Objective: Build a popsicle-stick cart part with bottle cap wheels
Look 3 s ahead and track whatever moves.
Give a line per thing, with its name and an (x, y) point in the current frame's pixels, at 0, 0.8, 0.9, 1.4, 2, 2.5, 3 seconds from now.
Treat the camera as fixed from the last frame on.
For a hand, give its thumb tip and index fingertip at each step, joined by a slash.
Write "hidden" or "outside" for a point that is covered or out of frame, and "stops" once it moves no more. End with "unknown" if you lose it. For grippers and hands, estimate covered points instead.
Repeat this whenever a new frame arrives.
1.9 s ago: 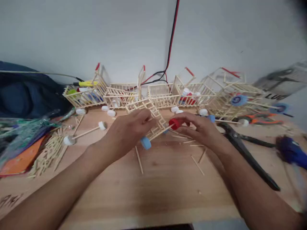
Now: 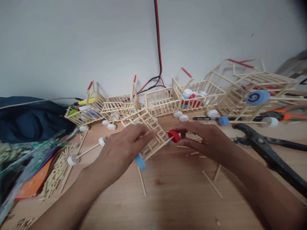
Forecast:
left hand: (151, 139)/(149, 137) (144, 143)/(156, 133) (144, 143)/(156, 134) (143, 143)/(156, 134) (143, 143)/(156, 133) (142, 143)/(156, 134) (144, 143)/(154, 135)

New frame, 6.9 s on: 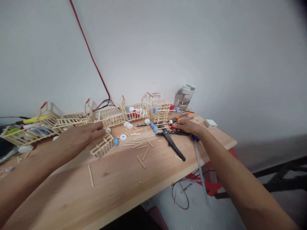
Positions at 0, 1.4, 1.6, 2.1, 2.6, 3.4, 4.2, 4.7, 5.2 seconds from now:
red bottle cap: (172, 126) (174, 126) (176, 125) (151, 141) (119, 163) (105, 164) (104, 170) (113, 161) (100, 178)
light blue bottle cap: (155, 129) (156, 130) (157, 130) (126, 153) (97, 180) hidden hidden hidden (39, 179)
wooden axle stick: (164, 128) (166, 128) (168, 128) (135, 150) (95, 180) (75, 181) (78, 185) (84, 173) (52, 190)
short wooden stick: hidden (148, 127) (145, 127) (118, 165) (88, 178) hidden (86, 173) stops
left hand: (98, 134)/(104, 139) (151, 129)/(155, 130) (150, 128)/(150, 128) (119, 149)/(125, 155) (69, 185)/(76, 182) (79, 181)/(83, 184) (77, 194)/(80, 196) (48, 177)/(47, 180) (79, 212)/(90, 194)
right hand: (172, 125)/(176, 131) (174, 125)/(177, 130) (177, 124)/(177, 129) (151, 142)/(152, 145) (113, 168)/(118, 165) (95, 174)/(101, 162) (97, 175)/(98, 171) (104, 166)/(109, 163) (94, 180)/(96, 181)

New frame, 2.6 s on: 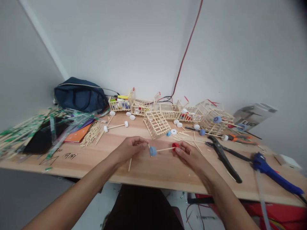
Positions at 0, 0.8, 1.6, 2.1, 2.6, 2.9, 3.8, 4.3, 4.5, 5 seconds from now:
red bottle cap: (175, 147) (164, 143) (161, 147) (168, 144) (159, 151) (162, 147) (130, 151) stops
light blue bottle cap: (153, 151) hidden hidden hidden (121, 132) stops
wooden axle stick: (165, 149) (152, 143) (150, 146) (152, 141) (136, 141) (125, 142) (111, 145) stops
wooden axle stick: (116, 127) (116, 127) (116, 127) (116, 127) (116, 127) (116, 127) (119, 122) (122, 133) (124, 141) (128, 141)
white bottle cap with green logo: (127, 124) (127, 124) (127, 124) (127, 124) (127, 124) (127, 124) (126, 121) (152, 138) (138, 142) (126, 137)
short wooden stick: (149, 147) hidden (143, 143) stops
left hand: (149, 144)/(148, 145) (150, 145)/(148, 149) (143, 153)/(144, 155) (126, 133)/(124, 135) (146, 165)/(153, 157) (121, 148)/(124, 149) (112, 126)/(115, 127) (106, 151)/(110, 153) (109, 144)/(112, 145) (121, 142)/(124, 143)
right hand: (175, 148)/(174, 149) (160, 146)/(161, 140) (159, 147)/(157, 145) (164, 144)/(164, 144) (158, 149)/(156, 151) (160, 148)/(158, 148) (131, 143)/(130, 135) (145, 139)/(144, 143) (137, 143)/(134, 139) (132, 140)/(130, 138)

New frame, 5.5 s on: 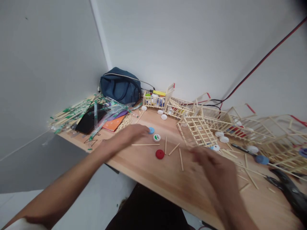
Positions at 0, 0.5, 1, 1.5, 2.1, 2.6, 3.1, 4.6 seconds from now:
wooden axle stick: (186, 148) (184, 151) (185, 154) (185, 154) (186, 150) (182, 154) (189, 161) (201, 162)
long wooden stick: (140, 118) (140, 118) (140, 118) (141, 116) (139, 121) (181, 148) (189, 153) (210, 186)
right hand: (195, 152)/(191, 158) (195, 161)/(193, 161) (193, 161)/(192, 161) (193, 161)/(192, 161) (199, 161)/(195, 164) (189, 163)/(181, 167) (193, 171)/(183, 178) (205, 181)/(194, 187)

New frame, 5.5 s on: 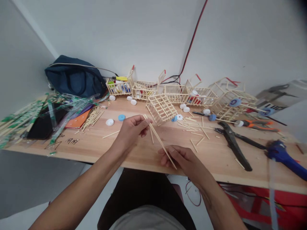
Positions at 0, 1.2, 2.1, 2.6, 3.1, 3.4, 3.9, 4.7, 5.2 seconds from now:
wooden axle stick: (153, 131) (140, 123) (168, 143) (164, 137) (165, 136) (165, 136) (164, 131) (175, 126) (183, 127)
long wooden stick: (161, 142) (159, 136) (173, 142) (177, 137) (177, 136) (178, 136) (173, 130) (182, 127) (188, 130)
black cutting pliers: (234, 142) (234, 142) (234, 142) (234, 142) (234, 142) (233, 140) (232, 139) (201, 140) (204, 142)
left hand: (154, 120)/(151, 127) (141, 113)/(140, 117) (172, 144)/(171, 150) (169, 138)/(170, 141) (170, 137)/(170, 139) (172, 137)/(173, 140) (169, 133)/(169, 137) (190, 128)/(186, 133) (195, 132)/(191, 137)
right hand: (167, 147)/(160, 156) (179, 148)/(181, 157) (180, 146)/(179, 153) (269, 147)/(274, 148) (290, 157)/(295, 150) (233, 145)/(240, 133) (240, 149)/(238, 136) (201, 151)/(194, 144) (202, 153)/(199, 147)

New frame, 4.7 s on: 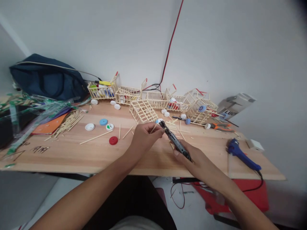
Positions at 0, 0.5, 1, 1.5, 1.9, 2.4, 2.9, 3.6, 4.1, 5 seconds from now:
wooden axle stick: (153, 129) (160, 130) (163, 129) (153, 149) (151, 153) (152, 154) (152, 154) (171, 139) (175, 139) (171, 139)
long wooden stick: (159, 130) (164, 132) (161, 140) (158, 147) (159, 149) (159, 149) (159, 149) (174, 141) (178, 141) (174, 140)
black cutting pliers: (175, 141) (178, 142) (181, 144) (183, 143) (183, 143) (181, 144) (181, 144) (189, 148) (191, 147) (186, 146)
left hand: (165, 130)/(162, 135) (170, 133)/(167, 139) (173, 134)/(169, 139) (166, 133)/(168, 141) (171, 142)/(170, 148) (171, 142)/(170, 149) (169, 143)/(170, 150) (176, 144)/(178, 149) (180, 144)/(180, 150) (169, 141)/(171, 148)
right hand: (174, 151)/(170, 145) (177, 152)/(175, 147) (179, 152)/(179, 155) (182, 151)/(179, 155) (182, 151)/(182, 157) (180, 152)/(182, 160) (181, 153)/(186, 163) (189, 155)/(184, 157) (191, 156)/(188, 161) (185, 154)/(189, 166)

